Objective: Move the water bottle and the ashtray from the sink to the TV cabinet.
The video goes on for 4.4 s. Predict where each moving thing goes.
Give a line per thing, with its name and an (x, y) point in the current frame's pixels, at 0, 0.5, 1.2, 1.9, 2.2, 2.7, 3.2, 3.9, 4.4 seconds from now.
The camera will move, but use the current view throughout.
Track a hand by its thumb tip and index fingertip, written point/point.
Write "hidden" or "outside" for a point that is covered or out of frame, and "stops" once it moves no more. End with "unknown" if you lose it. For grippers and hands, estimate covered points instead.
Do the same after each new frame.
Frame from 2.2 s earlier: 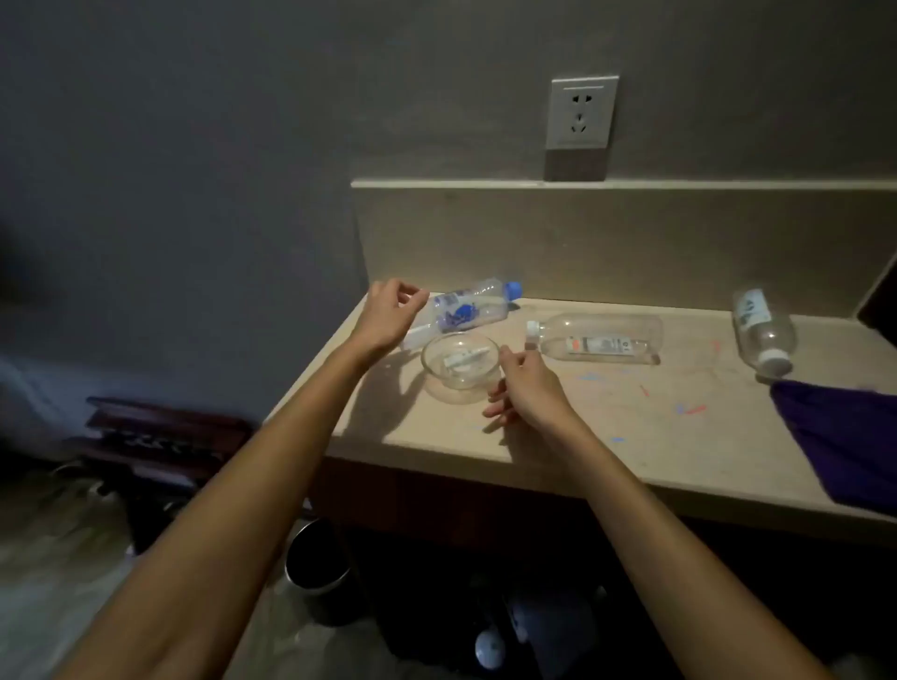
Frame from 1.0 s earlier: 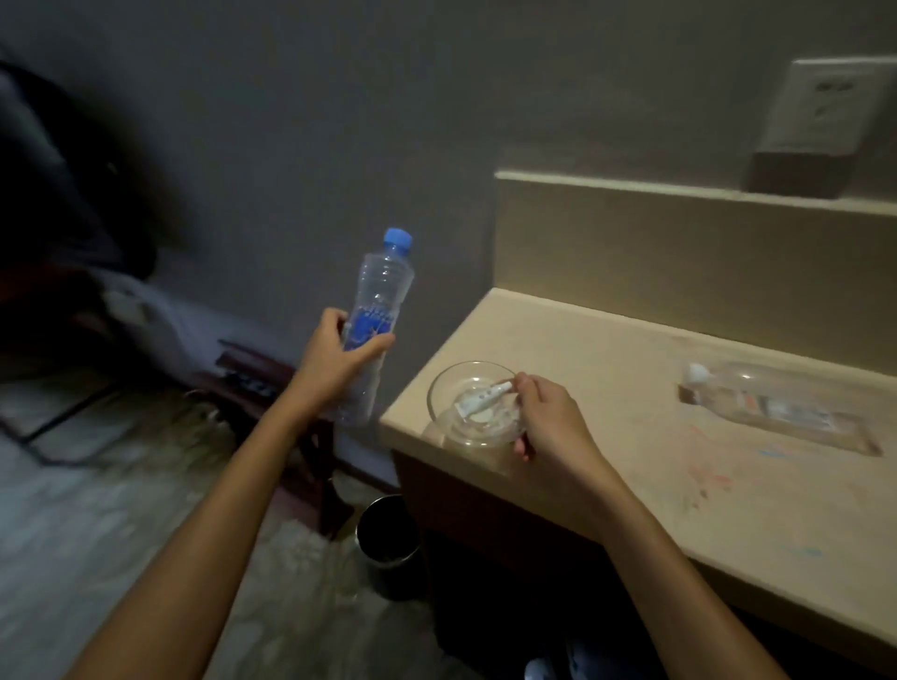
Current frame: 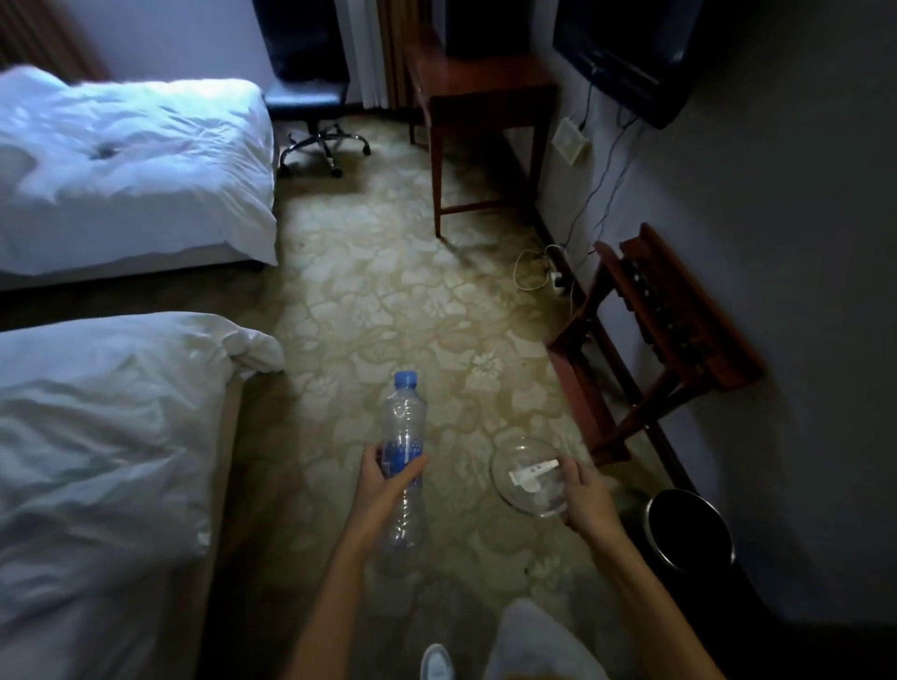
clear water bottle with blue cap and label: (402, 458) (405, 257) (355, 113) (362, 50) (380, 38) (445, 22) (480, 40) stops
round glass ashtray: (531, 475) (484, 255) (415, 108) (407, 49) (417, 43) (459, 36) (482, 56) (478, 53) (474, 51)
left hand: (424, 462)/(399, 445) (421, 252)/(402, 252) (365, 111)/(354, 116) (370, 48)/(362, 55) (387, 38)/(382, 43) (448, 30)/(447, 28) (476, 53)/(483, 46) (475, 63)/(482, 67) (424, 76)/(424, 85)
right hand: (567, 461)/(547, 473) (510, 243)/(495, 250) (434, 100)/(425, 112) (424, 45)/(416, 55) (434, 46)/(429, 53) (477, 47)/(474, 56) (495, 78)/(492, 83) (489, 80)/(486, 89) (396, 115)/(397, 121)

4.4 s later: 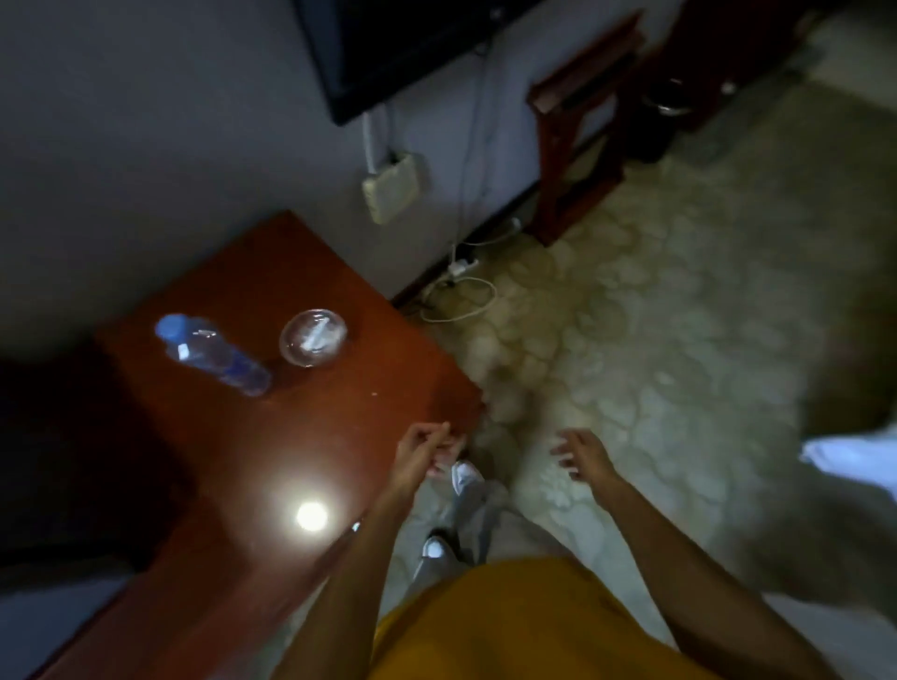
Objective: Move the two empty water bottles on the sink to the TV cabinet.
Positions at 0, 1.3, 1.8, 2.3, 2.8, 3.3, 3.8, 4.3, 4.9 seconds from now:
left hand: (450, 429)/(444, 437) (709, 258)/(694, 276) (782, 155)/(768, 171) (776, 111)/(766, 127) (883, 4)/(878, 10) (863, 5)/(860, 14) outside outside outside
right hand: (567, 438)/(560, 444) (855, 345)/(841, 350) (880, 263)/(872, 266) outside outside outside outside outside outside

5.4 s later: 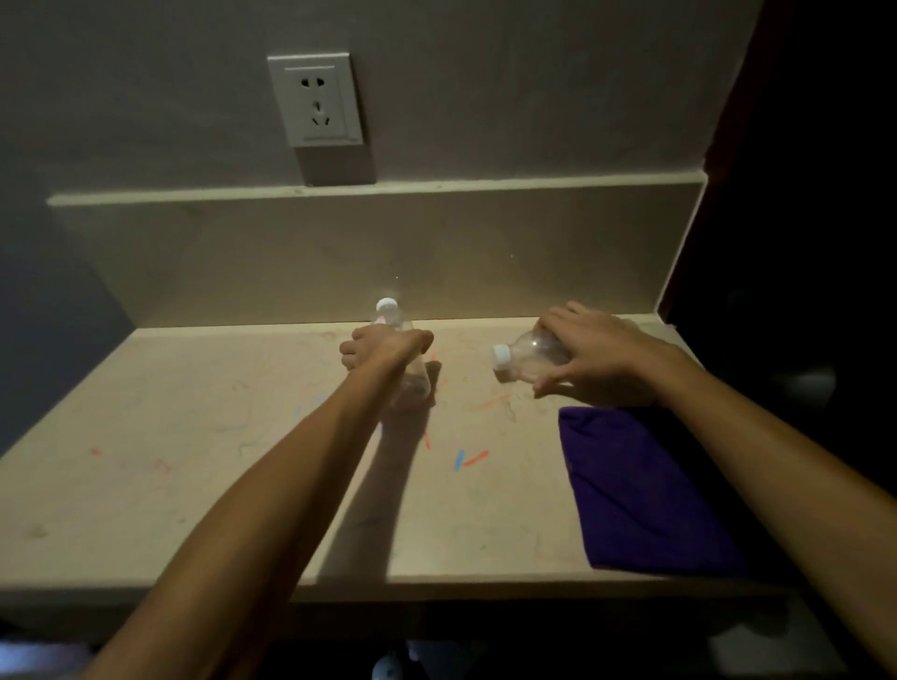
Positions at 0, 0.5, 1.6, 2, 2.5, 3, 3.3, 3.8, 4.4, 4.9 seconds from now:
empty clear bottle with white cap: (399, 358) (382, 312) outside hidden hidden hidden hidden hidden hidden outside
empty clear bottle with white cap: (549, 356) (566, 310) outside outside outside outside outside outside outside outside
left hand: (424, 335)/(371, 343) (414, 309)/(379, 298) outside unknown
right hand: (532, 392)/(540, 342) (512, 315)/(546, 295) outside outside outside outside outside outside outside outside

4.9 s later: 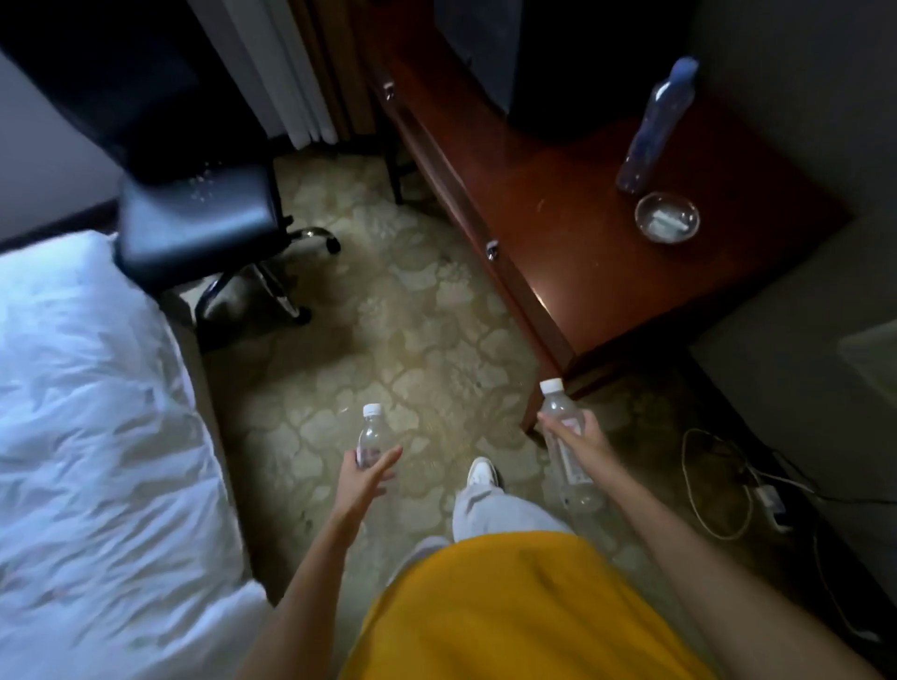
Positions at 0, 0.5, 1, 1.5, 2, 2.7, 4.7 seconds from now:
empty clear bottle with white cap: (376, 460) (515, 213) (580, 197) (583, 208) (576, 212) (576, 212) hidden
empty clear bottle with white cap: (569, 449) (620, 235) (636, 219) (627, 224) (628, 227) (628, 227) hidden
left hand: (403, 451)/(388, 458) (532, 215)/(518, 193) (575, 201)/(587, 171) (572, 216)/(583, 187) (525, 253)/(517, 250) (564, 485)/(553, 477) outside
right hand: (541, 423)/(559, 421) (610, 225)/(645, 232) (616, 219)/(665, 227) (598, 230)/(645, 235) (588, 322)/(617, 334) (411, 547)/(401, 549) outside

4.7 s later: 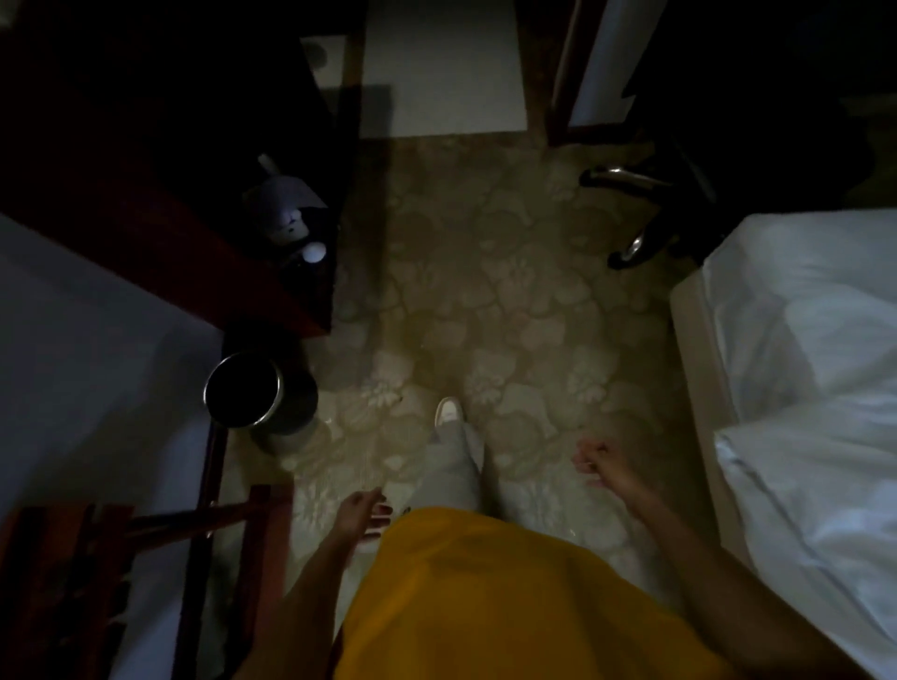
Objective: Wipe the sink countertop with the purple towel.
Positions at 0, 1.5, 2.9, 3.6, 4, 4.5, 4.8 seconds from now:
left hand: (383, 490)/(388, 506) (337, 16)/(343, 22) outside outside outside outside outside
right hand: (581, 449)/(577, 452) (476, 18)/(478, 33) outside outside outside outside outside

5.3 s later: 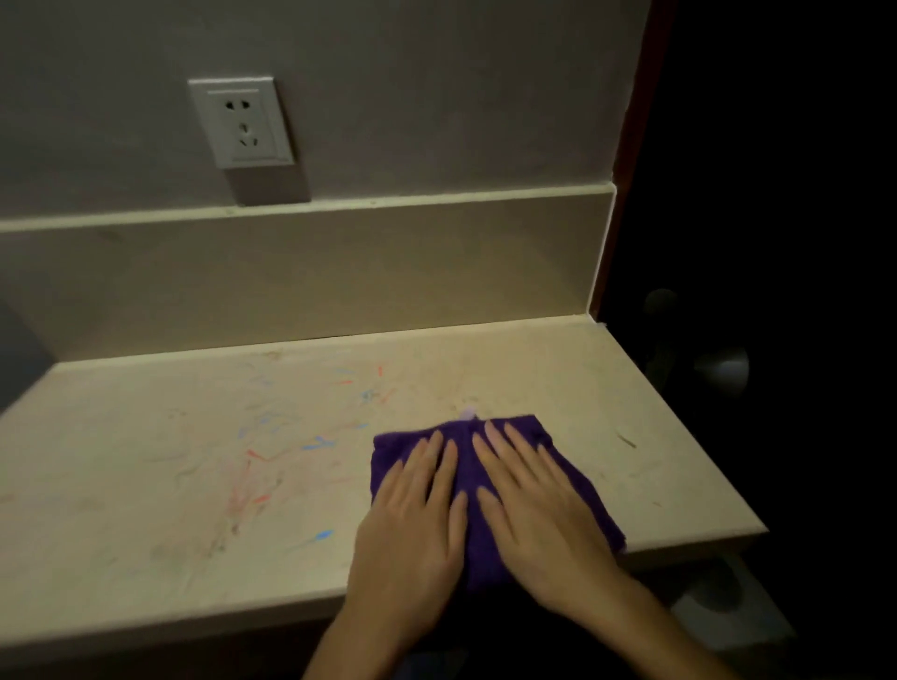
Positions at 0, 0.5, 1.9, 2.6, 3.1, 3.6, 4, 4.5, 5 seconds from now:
purple towel: (479, 498) (443, 393) (365, 374) (348, 537) (309, 383) (277, 500) (260, 519) (252, 383) (168, 548)
left hand: (459, 498)/(455, 451) (433, 375)/(423, 352) (347, 358)/(344, 339) (307, 532)/(315, 470) (286, 365)/(290, 347) (241, 488)/(255, 442) (224, 496)/(235, 443) (226, 369)/(234, 348) (114, 557)/(144, 488)
right hand: (485, 481)/(478, 429) (444, 373)/(447, 346) (366, 358)/(373, 335) (351, 519)/(343, 456) (311, 367)/(320, 340) (275, 483)/(283, 434) (245, 489)/(260, 434) (246, 365)/(267, 341) (150, 541)/(175, 478)

